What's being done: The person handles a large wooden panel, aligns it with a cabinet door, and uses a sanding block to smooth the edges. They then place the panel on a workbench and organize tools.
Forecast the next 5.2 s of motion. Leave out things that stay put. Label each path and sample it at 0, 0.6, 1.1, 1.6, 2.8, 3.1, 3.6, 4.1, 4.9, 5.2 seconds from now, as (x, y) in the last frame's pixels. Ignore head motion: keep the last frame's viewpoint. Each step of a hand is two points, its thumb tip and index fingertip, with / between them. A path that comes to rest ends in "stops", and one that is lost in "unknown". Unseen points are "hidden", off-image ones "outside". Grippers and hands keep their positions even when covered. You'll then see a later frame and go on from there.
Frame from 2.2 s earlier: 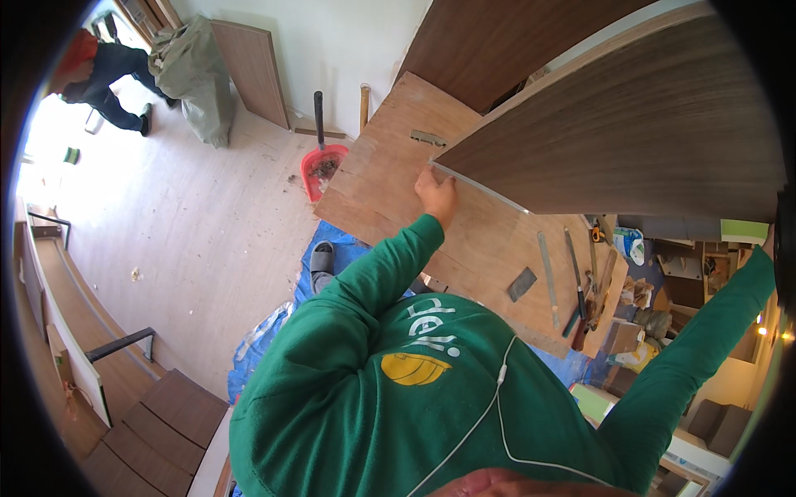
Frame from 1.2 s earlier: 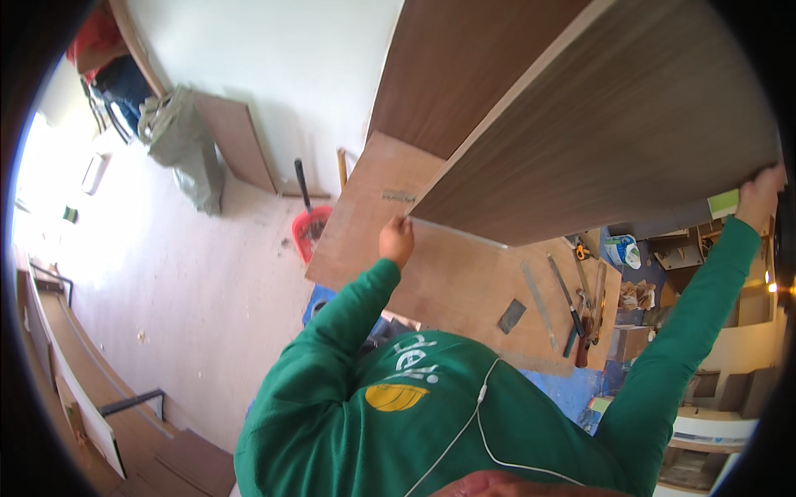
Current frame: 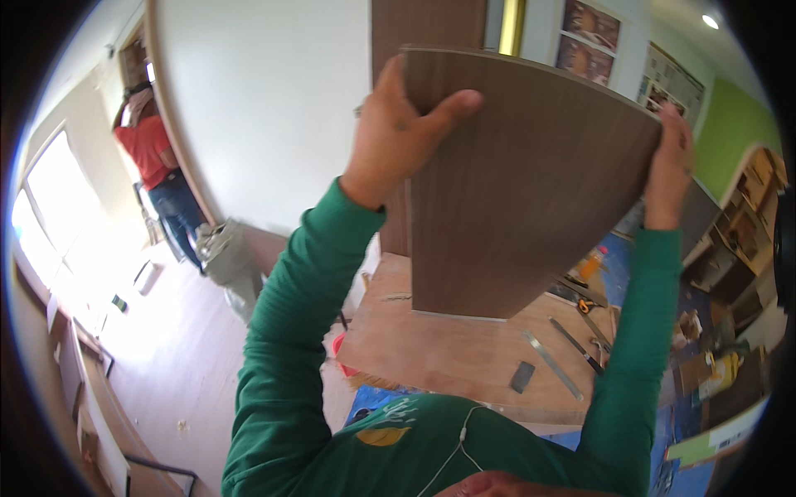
brown wooden cabinet door with hinges: (510, 180) (531, 283) (480, 372) (493, 400) (512, 406) (501, 388) (533, 424) (497, 417) (482, 446) (438, 437)
small dark gray sandpaper piece: (522, 376) (522, 376) (522, 376) (522, 376) (628, 454) (594, 469) (296, 472) (196, 381) (181, 417) outside
left hand: (481, 100)/(432, 63) (466, 271)/(429, 170) (400, 340)/(406, 281) (369, 404)/(372, 378) (397, 385)/(405, 352) (382, 362)/(386, 329) (380, 372)/(390, 337) (370, 357)/(387, 328) (373, 392)/(390, 355) (367, 407)/(382, 369)
right hand: (674, 111)/(665, 107) (746, 248)/(730, 222) (720, 378)/(715, 367) (524, 379)/(541, 371) (630, 436)/(638, 421) (655, 465)/(709, 441) (455, 445)/(444, 397) (363, 416)/(290, 331) (383, 449)/(329, 390) (544, 485)/(602, 475)

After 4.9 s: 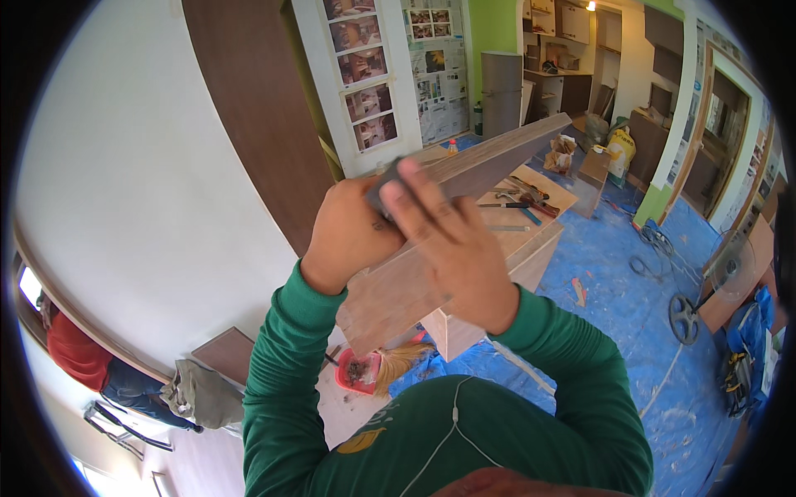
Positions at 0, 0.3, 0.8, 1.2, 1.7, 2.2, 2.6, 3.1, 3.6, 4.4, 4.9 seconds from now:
brown wooden cabinet door with hinges: (479, 171) (463, 191) (478, 188) (474, 196) (508, 166) (439, 202) (437, 197) (504, 153) (514, 147) (438, 197) (465, 198)
small dark gray sandpaper piece: (386, 189) (521, 138) (548, 122) (569, 109) (381, 213) hidden hidden hidden (391, 170) hidden hidden
left hand: (418, 210)/(405, 193) (424, 215)/(409, 199) (430, 220)/(417, 209) (430, 233)/(421, 214) (432, 229)/(412, 214) (428, 220)/(407, 216) (419, 221)/(401, 212) (425, 218)/(402, 210) (422, 215)/(398, 211) (423, 219)/(404, 215) (417, 225)/(398, 223)
right hand: (454, 234)/(408, 176) (530, 185)/(519, 123) (577, 152)/(572, 117) (595, 144)/(573, 102) (476, 228)/(405, 183) (476, 215)/(411, 171) (463, 219)/(396, 173) (459, 216)/(396, 176) (469, 205)/(397, 170) (503, 198)/(454, 155) (557, 174)/(527, 125)

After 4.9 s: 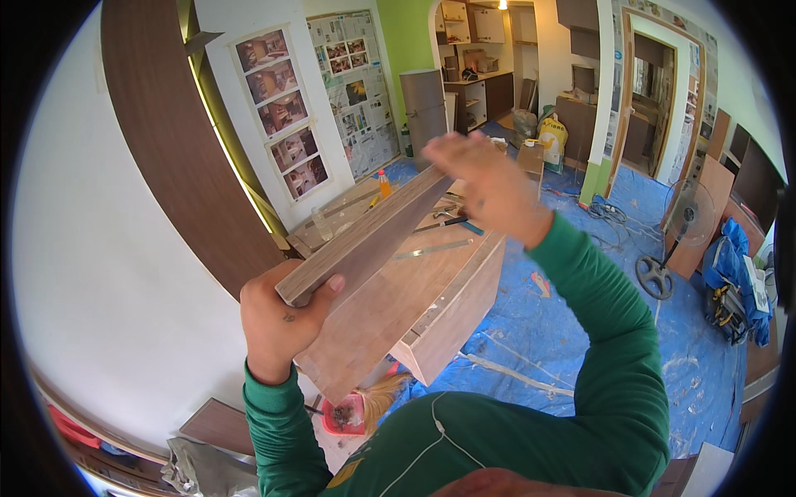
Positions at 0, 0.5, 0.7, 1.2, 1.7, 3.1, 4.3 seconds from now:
brown wooden cabinet door with hinges: (376, 242) (384, 238) (382, 237) (380, 242) (381, 248) (377, 249) (363, 218)
small dark gray sandpaper piece: hidden hidden hidden (486, 147) (472, 132) (509, 168) hidden
left hand: (334, 280)/(317, 282) (330, 287)/(314, 290) (327, 292)/(312, 293) (325, 299)/(312, 297) (325, 303)/(312, 302) (315, 323)/(302, 311) (288, 247)/(268, 214)
right hand: (468, 191)/(425, 151) (504, 179)/(481, 161) (521, 163)/(497, 136) (494, 168)/(479, 136) (482, 144)/(469, 124) (490, 169)/(464, 161) (431, 138)/(417, 136)

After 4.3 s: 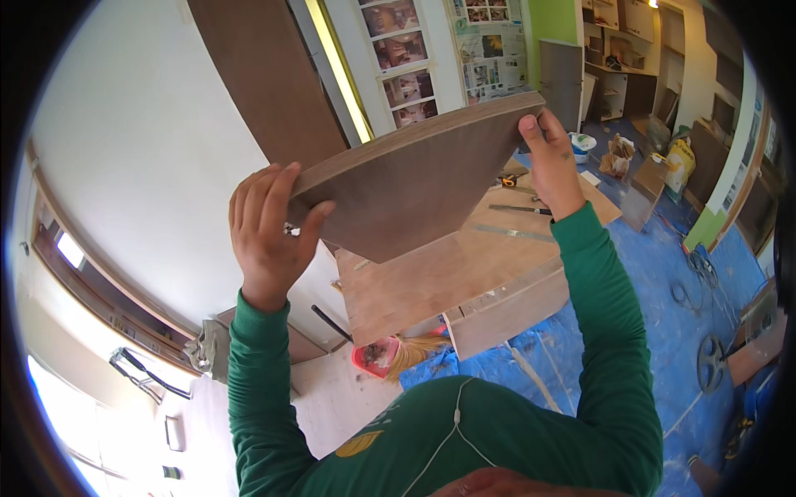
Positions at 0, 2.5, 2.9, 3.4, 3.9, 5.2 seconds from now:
brown wooden cabinet door with hinges: (410, 189) (383, 165) (394, 149) (389, 133) (378, 136) (394, 240)
left hand: (319, 200)/(295, 167) (324, 43)/(299, 58) (240, 173)/(239, 177) (354, 182)/(356, 184) (376, 216)/(374, 213) (379, 282)/(379, 260)
right hand: (524, 115)/(514, 107) (434, 73)/(428, 71) (447, 64)/(448, 71) (419, 37)/(458, 29) outside (434, 251)/(431, 224)

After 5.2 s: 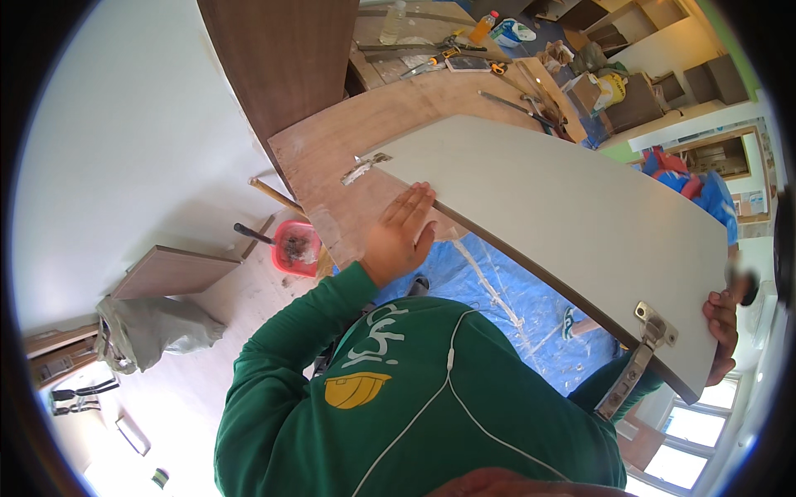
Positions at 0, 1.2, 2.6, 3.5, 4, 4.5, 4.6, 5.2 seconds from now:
brown wooden cabinet door with hinges: (566, 224) (646, 260) (548, 220) (266, 435) (162, 321) (156, 323) (157, 319) (156, 297)
left hand: (430, 225)/(432, 193) (389, 191)/(407, 196) (399, 150)/(415, 146) (191, 339)/(206, 320) (165, 335)/(191, 330) (260, 471)/(267, 471) (273, 469)/(283, 469) (262, 451)/(270, 451)
right hand: (725, 366)/(712, 326) (715, 388)/(705, 330) (694, 324)/(716, 310) outside (122, 370)/(110, 349) (159, 315)/(159, 304) (159, 310)/(158, 298) (157, 290)/(156, 282)

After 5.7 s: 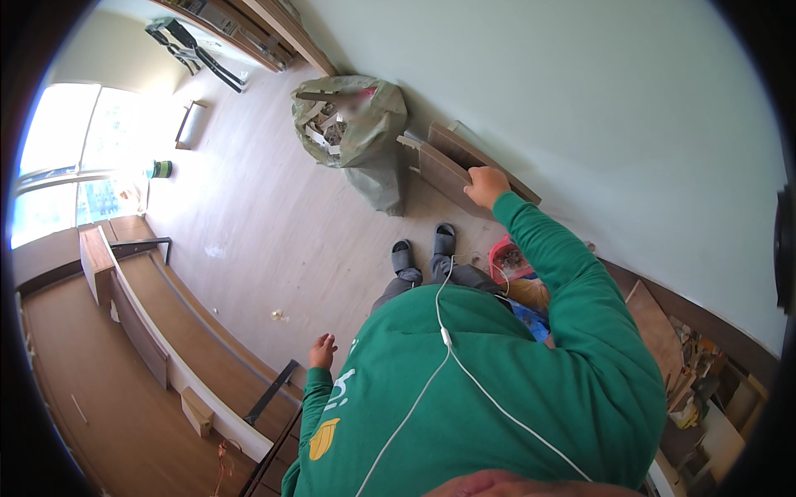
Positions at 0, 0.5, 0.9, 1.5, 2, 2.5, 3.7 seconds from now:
left hand: (330, 334)/(328, 333) (321, 321)/(326, 327) (329, 320)/(330, 325) (332, 318)/(333, 323) (336, 317)/(335, 322) (322, 272)/(316, 280) (375, 244)/(377, 236)
right hand: (464, 188)/(475, 182) (463, 189)/(474, 183) (464, 187)/(474, 181) (467, 179)/(477, 175) (491, 182)/(501, 187) (530, 256)/(532, 274) (408, 417)/(401, 420)

